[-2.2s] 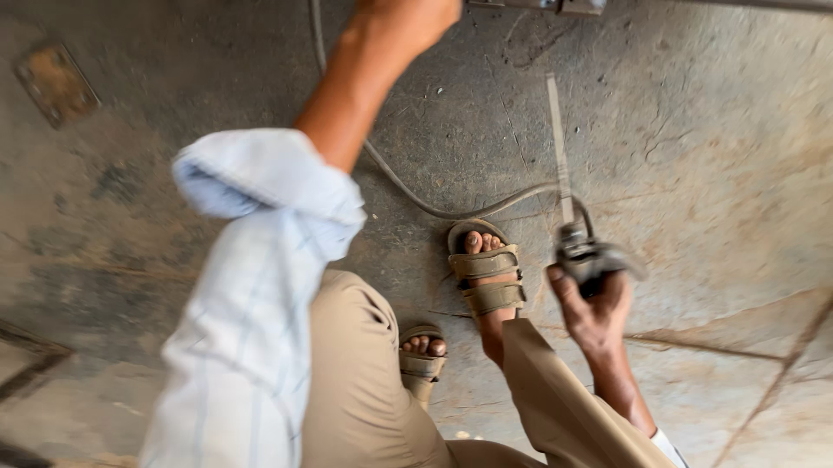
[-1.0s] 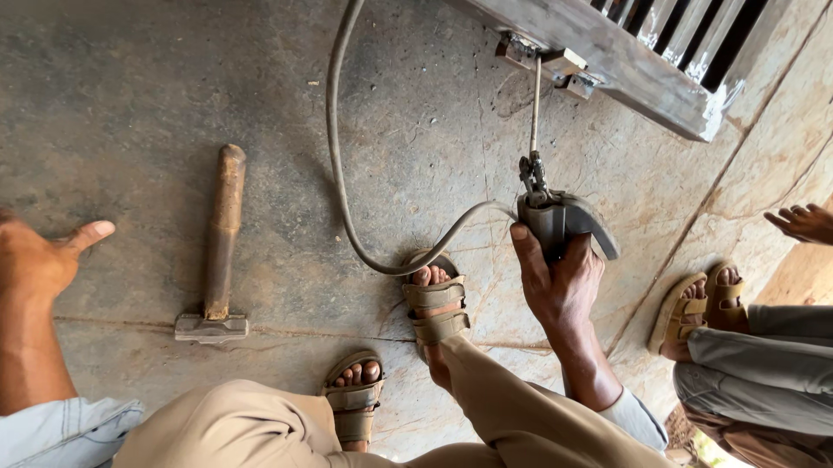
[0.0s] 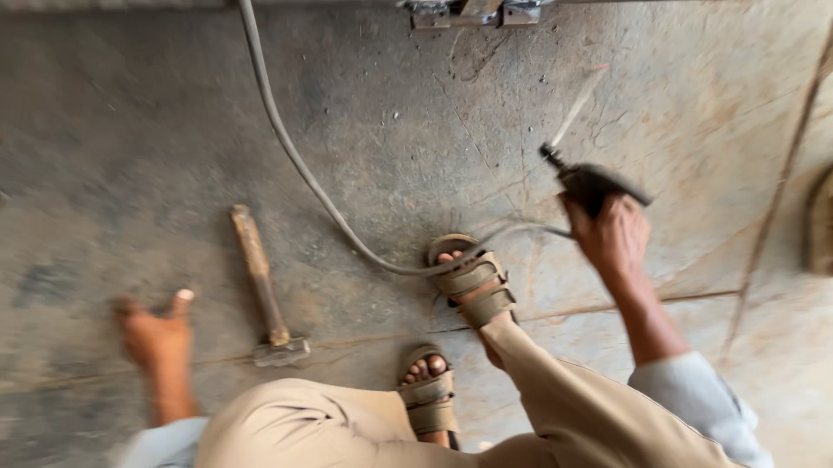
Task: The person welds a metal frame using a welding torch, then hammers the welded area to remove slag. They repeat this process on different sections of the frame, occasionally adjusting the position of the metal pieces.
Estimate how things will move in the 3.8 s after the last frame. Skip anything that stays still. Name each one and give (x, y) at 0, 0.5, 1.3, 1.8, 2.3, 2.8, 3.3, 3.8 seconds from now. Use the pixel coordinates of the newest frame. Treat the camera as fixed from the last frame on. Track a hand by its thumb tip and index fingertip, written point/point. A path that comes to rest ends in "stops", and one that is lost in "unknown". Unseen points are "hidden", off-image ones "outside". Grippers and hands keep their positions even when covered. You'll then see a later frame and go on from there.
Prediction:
black welding electrode holder with rod and cable: (590, 186) (606, 147) stops
wooden-handled hammer: (263, 289) (282, 284) (238, 308) (400, 261) (510, 181) (503, 69) (487, 66) (487, 67)
left hand: (191, 293)/(126, 299) (298, 291)/(270, 283) (265, 309)/(241, 293) (380, 271)/(389, 261) (395, 293)/(398, 251) (341, 397)/(316, 343) (343, 415)/(316, 360) (341, 415)/(314, 358)
right hand: (563, 200)/(593, 192) (566, 188)/(585, 168) (491, 90)/(494, 93) (442, 203)/(423, 247) (494, 194)/(509, 179) (483, 77)/(522, 80) (466, 82)/(502, 70) (466, 79)/(494, 68)

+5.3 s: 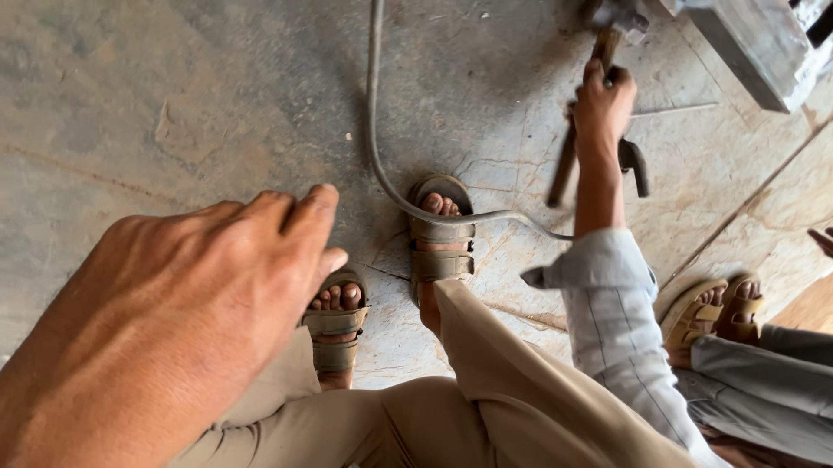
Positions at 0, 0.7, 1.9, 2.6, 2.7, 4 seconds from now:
wooden-handled hammer: (590, 91) (602, 106) (669, 129) (643, 129) (633, 124) (586, 55)
left hand: (312, 268)/(302, 193) (308, 246)/(294, 179) (428, 165)/(411, 127) (410, 188)/(400, 134) (408, 180)/(398, 128) (372, 151)/(357, 100)
right hand: (598, 61)/(593, 71) (615, 76)/(608, 66) (678, 104)/(691, 80) (678, 41)/(657, 71) (663, 42)/(642, 66) (402, 214)/(414, 199)

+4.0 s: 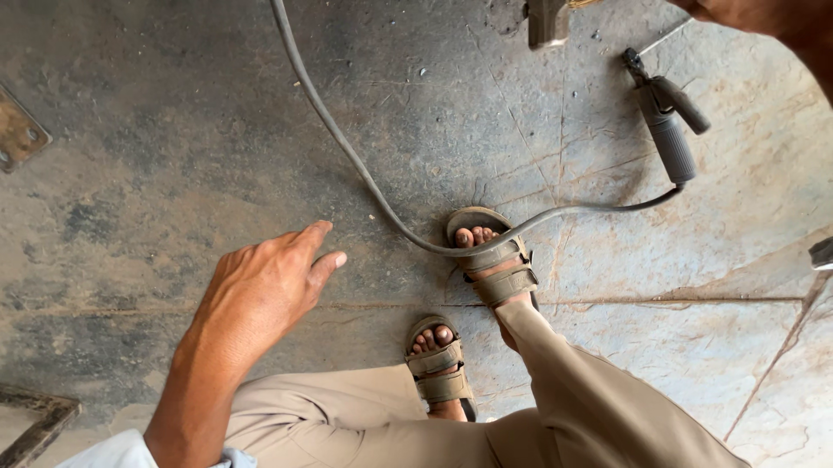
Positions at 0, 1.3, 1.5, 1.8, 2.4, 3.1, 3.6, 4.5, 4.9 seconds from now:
wooden-handled hammer: (579, 7) (609, 23) (576, 8) (545, 57) (597, 81) (589, 71) (518, 122) (518, 104) (518, 104)
left hand: (337, 261)/(324, 224) (319, 274)/(301, 241) (317, 276)/(300, 244) (318, 276)/(300, 242) (317, 283)/(303, 244) (313, 282)/(298, 246) (335, 263)/(319, 231) (393, 309)/(388, 280) (402, 308)/(394, 279)
right hand: (465, 245)/(473, 227) (585, 53)/(623, 33) (560, 35)/(591, 22) (533, 85)/(555, 63) (584, 37)/(569, 48) outside/(567, 31) (508, 132)/(523, 99) (641, 145)/(691, 119) (644, 151)/(683, 121)

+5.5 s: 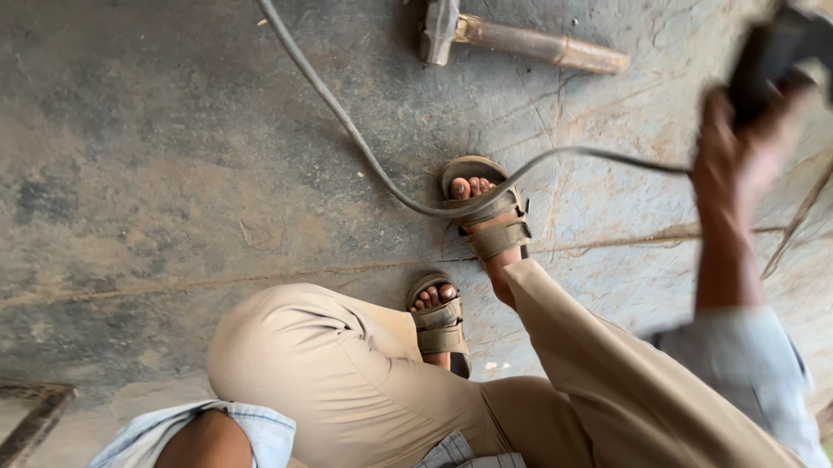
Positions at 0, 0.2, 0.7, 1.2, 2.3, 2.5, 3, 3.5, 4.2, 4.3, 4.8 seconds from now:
black welding electrode holder with rod and cable: (768, 65) (807, 156) (513, 151) (503, 107) (496, 99) (498, 98) (495, 94) (499, 91) stops
left hand: (395, 284)/(379, 246) (380, 312)/(363, 267) (404, 358)/(388, 294) (399, 388)/(378, 337) (399, 383)/(382, 341) (391, 376)/(371, 341) (390, 383)/(373, 335) (392, 377)/(374, 332) stops
right hand: (724, 121)/(776, 78) (736, 196)/(807, 141) (538, 164)/(606, 104) (535, 126)/(605, 49) (533, 118)/(598, 50) (534, 116)/(600, 48) (530, 111)/(598, 40) stops

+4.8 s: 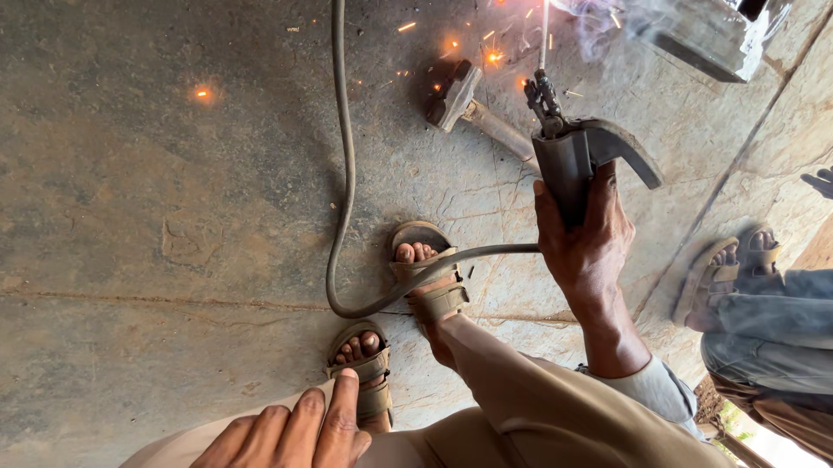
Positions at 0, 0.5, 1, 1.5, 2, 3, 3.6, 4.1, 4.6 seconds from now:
black welding electrode holder with rod and cable: (564, 161) (555, 162) (558, 161) (554, 162) (591, 208) (595, 243) (505, 208) (485, 191) (489, 169)
left hand: (356, 432)/(340, 373) (352, 433)/(338, 373) (349, 434)/(336, 371) (346, 431)/(333, 371) (287, 331)/(260, 272) outside outside outside outside
right hand: (540, 188)/(609, 151) (535, 189)/(596, 156) (535, 186)/(597, 153) (537, 188)/(595, 154) (554, 208)/(596, 185) (555, 233)/(584, 228) (468, 205)/(495, 206) (462, 184)/(487, 187) (465, 168)/(491, 172)

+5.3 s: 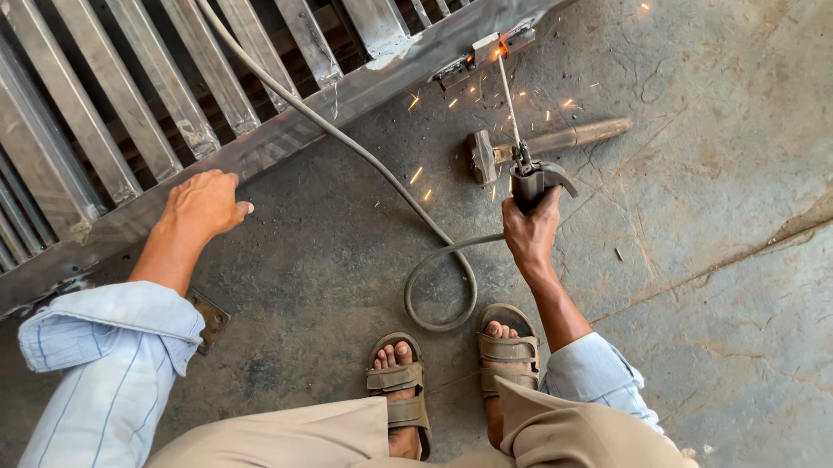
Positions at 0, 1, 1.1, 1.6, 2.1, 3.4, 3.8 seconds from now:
left hand: (248, 209)/(230, 189) (317, 194)/(317, 128) (317, 195)/(317, 128) (317, 198)/(316, 128) (316, 202)/(315, 128) stops

